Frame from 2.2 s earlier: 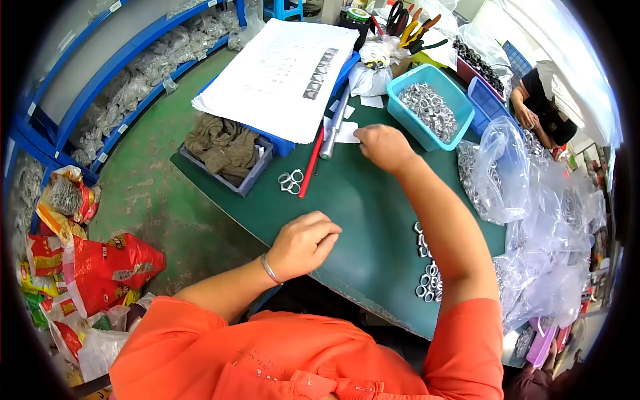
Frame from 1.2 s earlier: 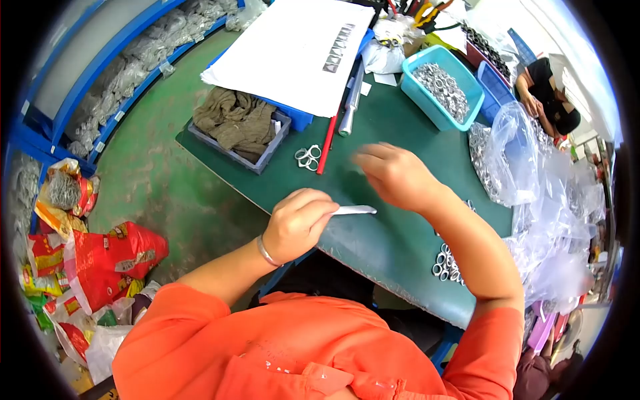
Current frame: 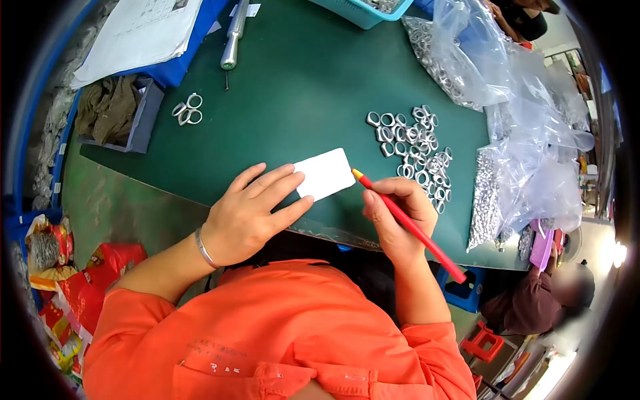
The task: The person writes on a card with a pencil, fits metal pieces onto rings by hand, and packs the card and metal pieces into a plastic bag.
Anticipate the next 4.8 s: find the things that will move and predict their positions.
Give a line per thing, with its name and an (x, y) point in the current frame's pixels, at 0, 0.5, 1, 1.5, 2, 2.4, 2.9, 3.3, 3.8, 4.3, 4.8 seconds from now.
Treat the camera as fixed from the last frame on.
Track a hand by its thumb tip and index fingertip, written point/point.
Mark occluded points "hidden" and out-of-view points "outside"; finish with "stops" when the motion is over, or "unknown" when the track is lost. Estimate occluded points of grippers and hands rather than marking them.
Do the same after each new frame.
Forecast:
red pencil: (408, 224) (385, 209) (390, 209) (392, 211) (384, 207) (386, 208) (387, 210) (383, 214) (334, 146) (249, 51) (249, 51)
left hand: (282, 213)/(303, 199) (283, 214)/(299, 204) (283, 213)/(300, 203) (283, 212)/(299, 204) (282, 221)/(295, 204) (194, 143)/(186, 117) (282, 226)/(296, 197) (276, 217)/(297, 197) (277, 220)/(297, 198) (275, 228)/(300, 200) (399, 173)/(413, 97)
right hand: (365, 194)/(374, 190) (337, 180)/(356, 192) (341, 179)/(358, 192) (346, 179)/(361, 192) (349, 178)/(361, 175) (350, 179)/(356, 179) (342, 183)/(358, 195) (333, 183)/(350, 195) (323, 108)/(326, 90) (336, 37)/(317, 11) (409, 208)/(457, 142)

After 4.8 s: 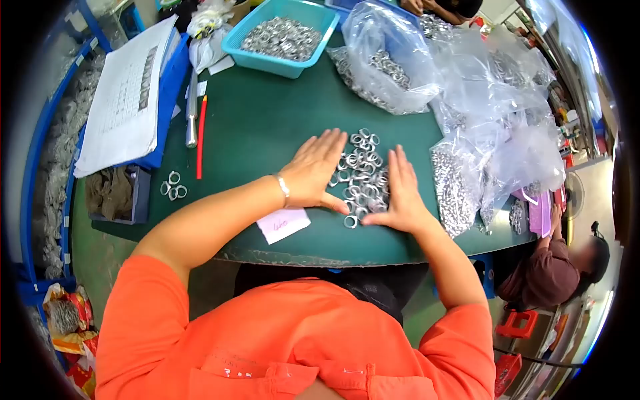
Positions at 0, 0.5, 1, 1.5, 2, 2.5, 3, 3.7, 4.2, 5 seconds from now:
pile of silver rings: (363, 175) (366, 133) (388, 58) (389, 62) (389, 62) (389, 62) (389, 62) hidden hidden hidden
clear plastic bag of rings: (388, 62) (388, 62) (388, 62) (388, 62) (388, 62) (388, 62) (388, 62) (388, 62) (412, 73) (418, 80)
left hand: (345, 198)/(339, 130) (359, 115)/(369, 115) (406, 24)/(400, 32) (348, 116)/(352, 106) (300, 146)/(306, 142) (257, 180)/(266, 179) (273, 153)/(281, 150) (422, 16)/(427, 21) (408, 15)/(416, 21) (418, 6)/(419, 14)
right hand: (365, 224)/(394, 154) (364, 132)/(372, 117) (410, 26)/(399, 29) (366, 115)/(368, 97) (330, 200)/(327, 179) (368, 101)/(382, 113) (354, 207)/(337, 187) (378, 183)/(389, 187) (422, 90)/(435, 106) (409, 141)/(415, 130)

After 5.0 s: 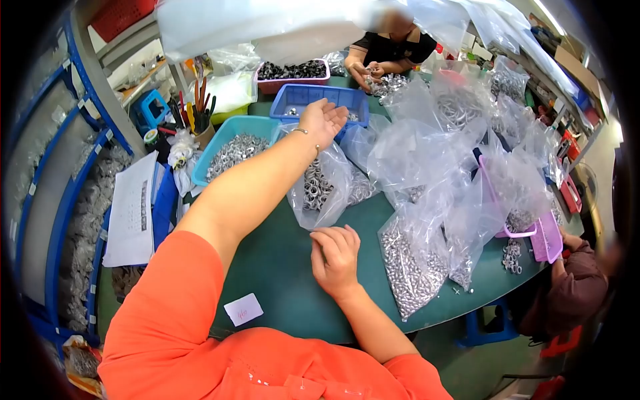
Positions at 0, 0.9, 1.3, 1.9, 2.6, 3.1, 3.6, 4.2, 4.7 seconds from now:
large ornate silver ring: hidden hidden hidden hidden (352, 104) (344, 205) (323, 289) (319, 303) (315, 301)
handful of large silver rings: hidden (358, 97) (352, 106) (357, 110) (354, 118) (331, 230) (291, 285) (293, 301) (292, 296)
left hand: (325, 99)/(334, 104) (345, 90)/(355, 102) (337, 92)/(353, 91) (350, 94)/(361, 92) (352, 105)/(363, 104) (341, 208)/(350, 201) (306, 288)/(309, 276) (310, 305)/(310, 298) (306, 301)/(308, 293)

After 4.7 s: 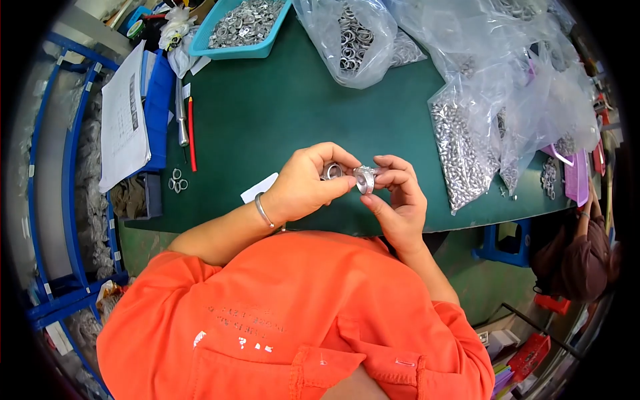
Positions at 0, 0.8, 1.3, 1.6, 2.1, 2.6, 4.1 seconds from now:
large ornate silver ring: (365, 179) (368, 180) (373, 181) (375, 188) (376, 200) (368, 207) (366, 178)
handful of large silver rings: (333, 172) (331, 171) (335, 171) (340, 176) (341, 205) (337, 207) (335, 167)
left hand: (353, 179)/(354, 168) (355, 175)/(356, 169) (357, 174)/(362, 170) (360, 179)/(369, 176) (358, 184)/(373, 196) (362, 184)/(375, 196) (360, 167)/(354, 167)
right hand: (365, 196)/(378, 177) (383, 185)/(371, 186) (388, 188)/(382, 169) (379, 196)/(383, 171) (360, 216)/(384, 186) (357, 223)/(381, 197) (374, 197)/(369, 192)

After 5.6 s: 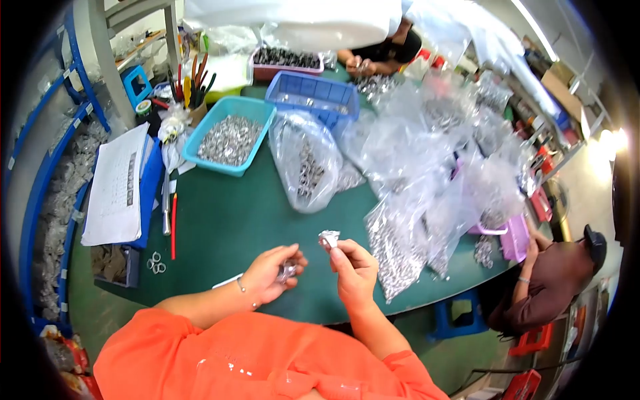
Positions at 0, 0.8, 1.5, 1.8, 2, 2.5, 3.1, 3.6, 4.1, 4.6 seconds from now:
large ornate silver ring: (329, 239) (382, 156) (298, 271) (297, 265) (299, 261) (375, 158) (324, 203) (308, 226) (306, 242) (315, 243)
handful of large silver rings: (286, 270) (287, 278) (282, 280) (282, 272) (285, 271) (283, 274) (280, 248) (284, 250) (288, 261) (288, 257)
left hand: (293, 246)/(296, 255) (292, 270)/(298, 260) (294, 258)/(301, 261) (291, 251)/(298, 251) (293, 249)/(300, 249) (289, 266)/(293, 253) (285, 241)/(288, 232) (287, 227)/(296, 230) (295, 240)/(304, 243) (288, 238)/(300, 240)
right hand: (329, 251)/(326, 244) (386, 164)/(380, 157) (303, 278)/(300, 277) (311, 272)/(307, 265) (306, 269)/(302, 261) (385, 165)/(380, 160) (333, 214)/(327, 207) (319, 237)/(314, 232) (317, 249)/(310, 246) (333, 245)/(318, 252)

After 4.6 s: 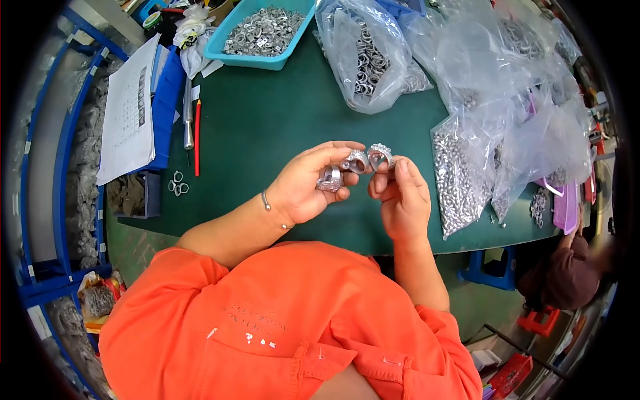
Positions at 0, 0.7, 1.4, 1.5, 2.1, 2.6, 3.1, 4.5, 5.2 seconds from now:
small white card: (258, 202) (258, 202) (258, 202) (258, 202) (258, 202) (258, 202) (258, 202) (258, 202) (274, 208)
large ornate silver ring: (379, 156) (407, 114) (417, 130) (415, 132) (414, 137) (450, 102) (459, 124) (439, 128) (488, 28)
handful of large silver rings: (340, 172) (385, 129) (381, 132) (381, 134) (382, 146) (386, 123) (408, 117) (416, 131) (477, 25)
left hand: (342, 146)/(358, 150) (398, 99)/(399, 113) (380, 108)/(395, 115) (380, 109)/(395, 117) (384, 108)/(388, 139) (390, 97)/(399, 108) (399, 112)/(405, 106) (363, 136)/(372, 107) (265, 206)/(263, 194)
right hand: (403, 161)/(382, 168) (414, 118)/(406, 116) (425, 139)/(416, 134) (415, 144)/(409, 135) (412, 148)/(411, 135) (441, 105)/(442, 102) (440, 134)/(448, 128) (416, 137)/(423, 128) (484, 28)/(486, 27)

